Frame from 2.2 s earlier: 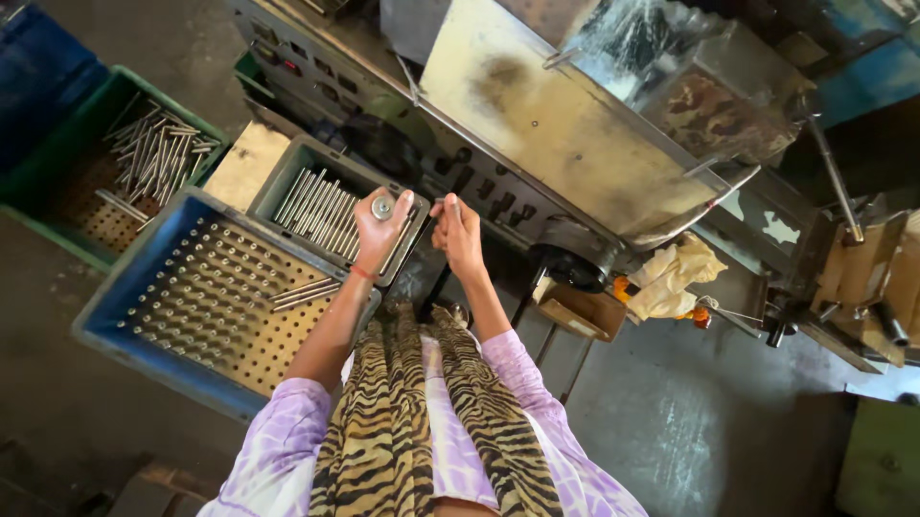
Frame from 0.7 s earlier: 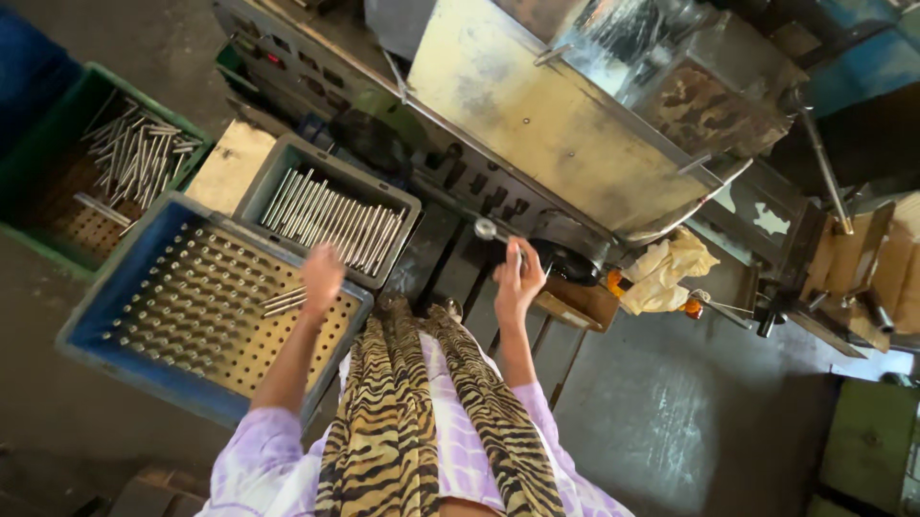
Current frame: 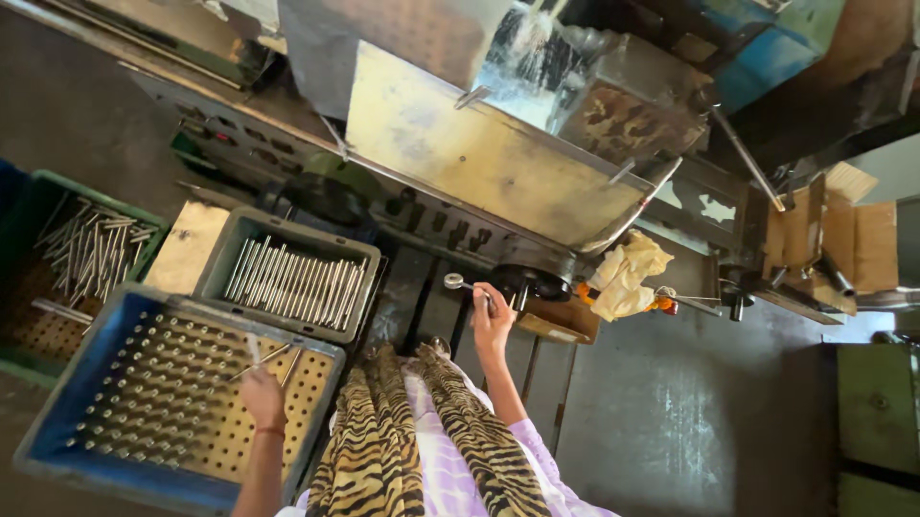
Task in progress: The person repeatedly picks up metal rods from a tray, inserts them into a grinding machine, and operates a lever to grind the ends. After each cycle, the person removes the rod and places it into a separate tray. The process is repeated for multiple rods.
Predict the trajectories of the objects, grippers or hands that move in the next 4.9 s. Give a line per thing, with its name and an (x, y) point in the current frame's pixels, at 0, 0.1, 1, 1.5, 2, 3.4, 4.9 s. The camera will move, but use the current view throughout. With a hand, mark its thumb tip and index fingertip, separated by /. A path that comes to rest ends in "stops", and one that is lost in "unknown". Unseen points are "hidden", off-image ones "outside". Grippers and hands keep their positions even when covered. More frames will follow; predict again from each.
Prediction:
steel tailstock lever: (747, 161) (747, 161) (747, 161) (747, 161) (747, 161) (747, 161) (875, 65)
ring-shaped steel drive dog: (454, 281) (456, 284) (495, 242) (539, 210) (613, 208) (770, 142) outside
thin steel key: (487, 304) (492, 308) (564, 281) (606, 266) (633, 234) (789, 163) hidden
steel rod: (254, 352) (250, 331) (487, 243) (523, 242) (635, 210) (808, 132) outside
left hand: (262, 347)/(262, 353) (259, 344)/(255, 335) (500, 262)/(504, 233) (550, 218)/(544, 216) (634, 218)/(628, 204) (786, 148)/(778, 142) outside
right hand: (476, 290)/(475, 284) (479, 291)/(478, 286) (522, 241)/(510, 249) (559, 230)/(565, 227) (634, 233)/(627, 225) (798, 166)/(794, 180) (914, 66)/(899, 85)

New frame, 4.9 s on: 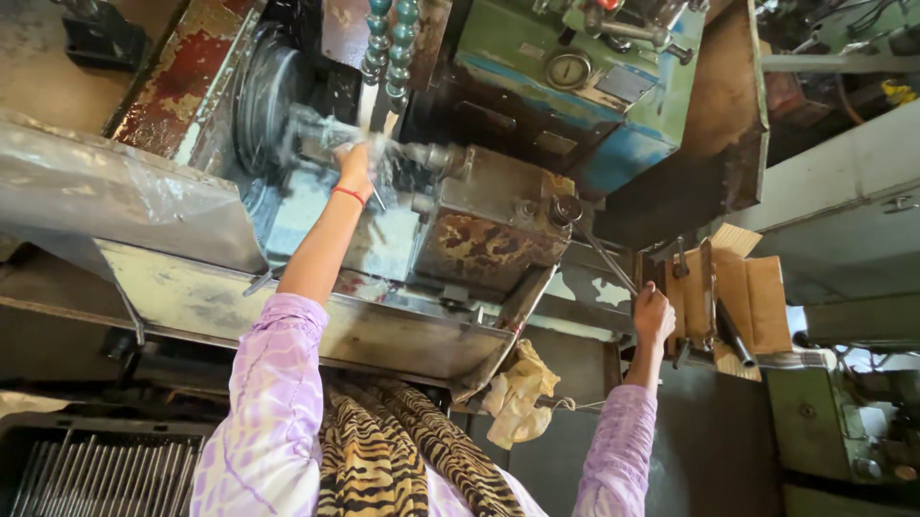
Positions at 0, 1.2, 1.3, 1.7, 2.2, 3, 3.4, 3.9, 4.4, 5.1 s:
steel tailstock lever: (611, 261) (610, 302) (611, 302) (613, 303) (613, 307) (621, 314) (626, 314) (634, 308) (633, 280) (662, 277)
ring-shaped steel drive dog: (349, 149) (331, 200) (333, 200) (340, 190) (356, 187) (337, 203) (347, 202) (367, 185) (374, 151) (330, 136)
ring-shaped steel drive dog: hidden (319, 179) (319, 179) (336, 181) (342, 188) (321, 210) (332, 209) (353, 191) (360, 159) (356, 201)
steel rod: (371, 190) (357, 233) (360, 232) (373, 221) (387, 206) (370, 214) (381, 211) (401, 194) (404, 160) (366, 148)
steel rod: (371, 141) (371, 141) (356, 212) (366, 224) (377, 230) (364, 246) (376, 243) (405, 218) (415, 173) (341, 272)
left hand: (377, 123)/(362, 127) (348, 183)/(339, 171) (359, 188)/(341, 169) (374, 184)/(357, 173) (383, 181)/(365, 170) (367, 197)/(335, 184) (379, 196)/(341, 185) (401, 176)/(361, 161) (404, 141)/(364, 131) (368, 211)/(369, 229)
right hand: (648, 272)/(644, 285) (656, 331)/(650, 343) (658, 334)/(652, 346) (656, 334)/(652, 344) (666, 338)/(660, 353) (674, 350)/(665, 364) (676, 350)/(669, 361) (682, 342)/(673, 353) (663, 333)/(687, 315) (542, 428)/(533, 432)

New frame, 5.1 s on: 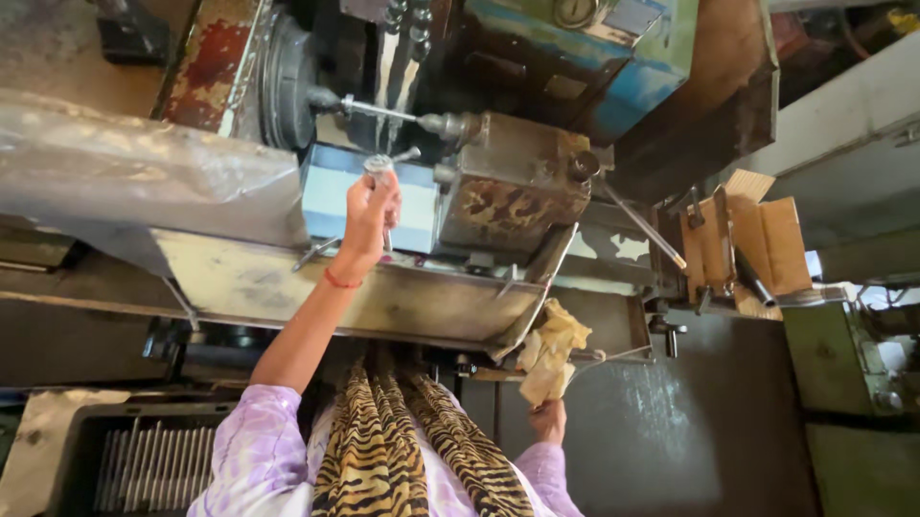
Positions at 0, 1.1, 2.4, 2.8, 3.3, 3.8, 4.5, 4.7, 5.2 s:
ring-shaped steel drive dog: (378, 165) (420, 409) (457, 508) (383, 499) outside outside outside outside outside
small metal snap gauge: (507, 280) (490, 371) (481, 455) (454, 483) (419, 502) (393, 499) (518, 445) (539, 336) (528, 319)
steel rod: (385, 215) (459, 402) (489, 511) (430, 479) outside outside (269, 516) outside outside
left hand: (389, 173)/(391, 192) (420, 381)/(424, 370) (463, 495)/(459, 490) (375, 461)/(367, 482) outside outside outside outside outside
right hand: (564, 377)/(555, 382) (487, 393)/(488, 401) (486, 489)/(490, 499) outside/(459, 510) outside outside (513, 460)/(501, 479) (527, 344)/(538, 342) (350, 515)/outside

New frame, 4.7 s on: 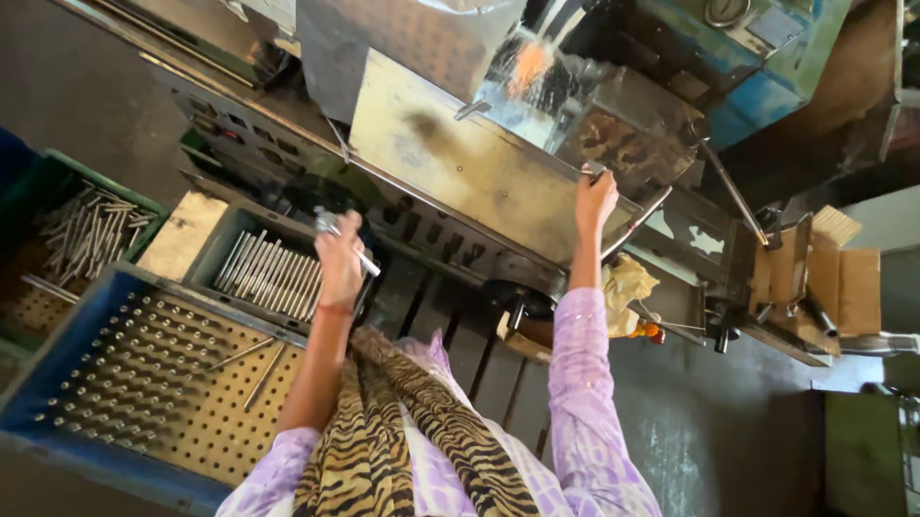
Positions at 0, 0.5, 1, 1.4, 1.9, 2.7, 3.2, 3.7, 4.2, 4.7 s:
ring-shaped steel drive dog: (326, 221) (358, 229) (327, 245) (292, 221) (406, 203) (445, 258) (482, 207) (549, 182) (533, 172) (502, 194)
small metal snap gauge: (592, 171) (584, 101) stops
thin steel key: hidden hidden (366, 231) (346, 226) (445, 230) (478, 286) (517, 236) (580, 218) (568, 202) (551, 191)
steel rod: (356, 253) (358, 233) (326, 247) (291, 223) (321, 270) hidden hidden hidden hidden hidden
steel rod: (264, 375) (264, 375) (264, 375) (264, 375) (264, 375) (295, 291) (454, 263) (534, 201) (515, 188) (481, 206)
left hand: (350, 208)/(345, 219) (380, 217)/(370, 243) (345, 219)/(334, 244) (310, 200)/(310, 224) (327, 269)/(324, 244) (317, 297)/(307, 279) (474, 216)/(476, 196) (556, 198)/(559, 173) (535, 182)/(540, 159) (498, 202)/(510, 182)
right hand: (585, 155)/(593, 162) (418, 229)/(413, 243) (375, 227)/(360, 232) (326, 223)/(330, 216) (439, 223)/(438, 217) (466, 271)/(468, 265) (508, 224)/(504, 218) (574, 203)/(573, 197) (566, 191)/(562, 185) (523, 196)/(509, 205)

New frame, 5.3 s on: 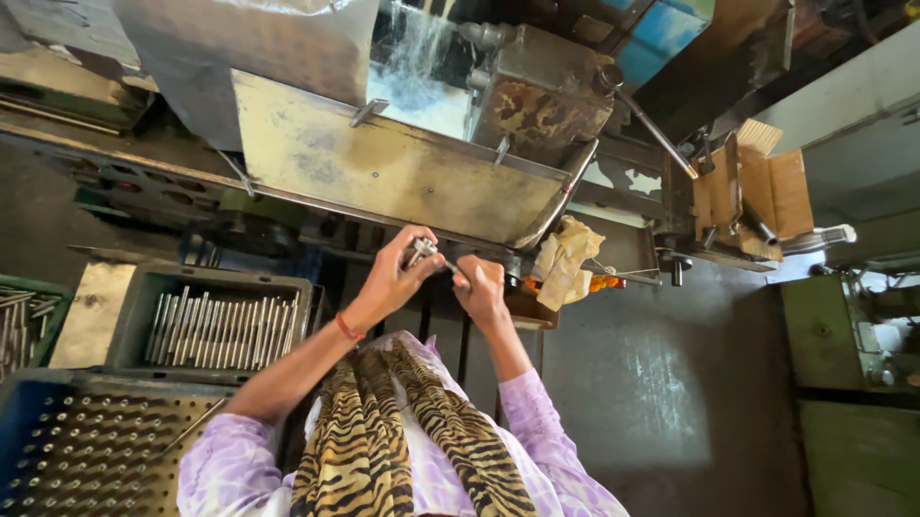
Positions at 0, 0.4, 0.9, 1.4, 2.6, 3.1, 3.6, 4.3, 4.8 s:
steel tailstock lever: (657, 134) (657, 134) (657, 134) (657, 134) (640, 136) (631, 147) (630, 150) (652, 171) (652, 171)
ring-shaped steel drive dog: hidden outside outside outside (399, 2) (376, 12) (372, 16) outside (363, 163)
ring-shaped steel drive dog: (424, 248) (425, 261) (387, 253) (426, 183) (401, 13) (387, 8) (384, 12) (378, 18) (372, 22)
thin steel key: (457, 273) (460, 284) (419, 287) (460, 205) hidden hidden hidden hidden hidden
steel rod: hidden (428, 11) (428, 11) (428, 11) (419, 40) (404, 28) (401, 31) (404, 5) (361, 177)
steel rod: (414, 260) (415, 272) (383, 265) (416, 203) (421, 62) (412, 35) (408, 38) (410, 47) (410, 47)
left hand: (440, 260)/(434, 245) (443, 271)/(435, 255) (400, 265)/(402, 250) (445, 188)/(439, 180) outside outside outside outside (382, 171)/(366, 184)
right hand: (450, 271)/(460, 267) (458, 286)/(461, 278) (424, 304)/(428, 308) (473, 209)/(468, 221) (677, 131)/(674, 156) (669, 146)/(665, 165) (663, 152)/(661, 173) (591, 268)/(593, 273) (579, 290)/(571, 295)

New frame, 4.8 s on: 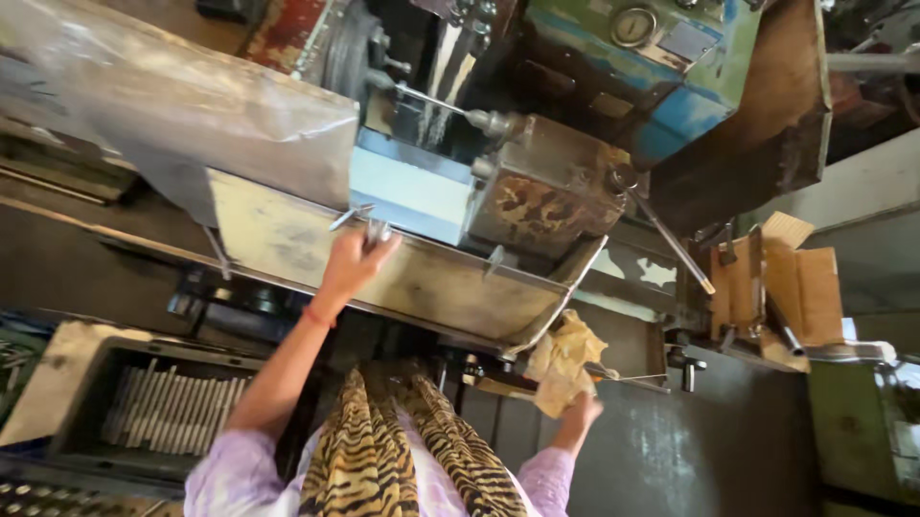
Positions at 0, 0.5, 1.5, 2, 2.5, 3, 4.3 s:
ring-shaped steel drive dog: (377, 230) (230, 340) (154, 499) outside outside (143, 499) outside
small metal snap gauge: (493, 260) (477, 257) (227, 494) outside outside (493, 336) (484, 354)
steel rod: (374, 240) (249, 358) (191, 485) outside outside (202, 515) (188, 514)
left hand: (395, 239)/(378, 250) (218, 314)/(238, 317) (181, 488)/(171, 481) outside/(103, 512) outside/(161, 509) (180, 475)/(186, 485) (204, 483)/outside
right hand: (597, 374)/(588, 377) (468, 242)/(484, 258) (213, 475)/(225, 493) (245, 511)/(253, 512) (244, 506)/outside (477, 301)/(493, 309) (241, 473)/(237, 465)

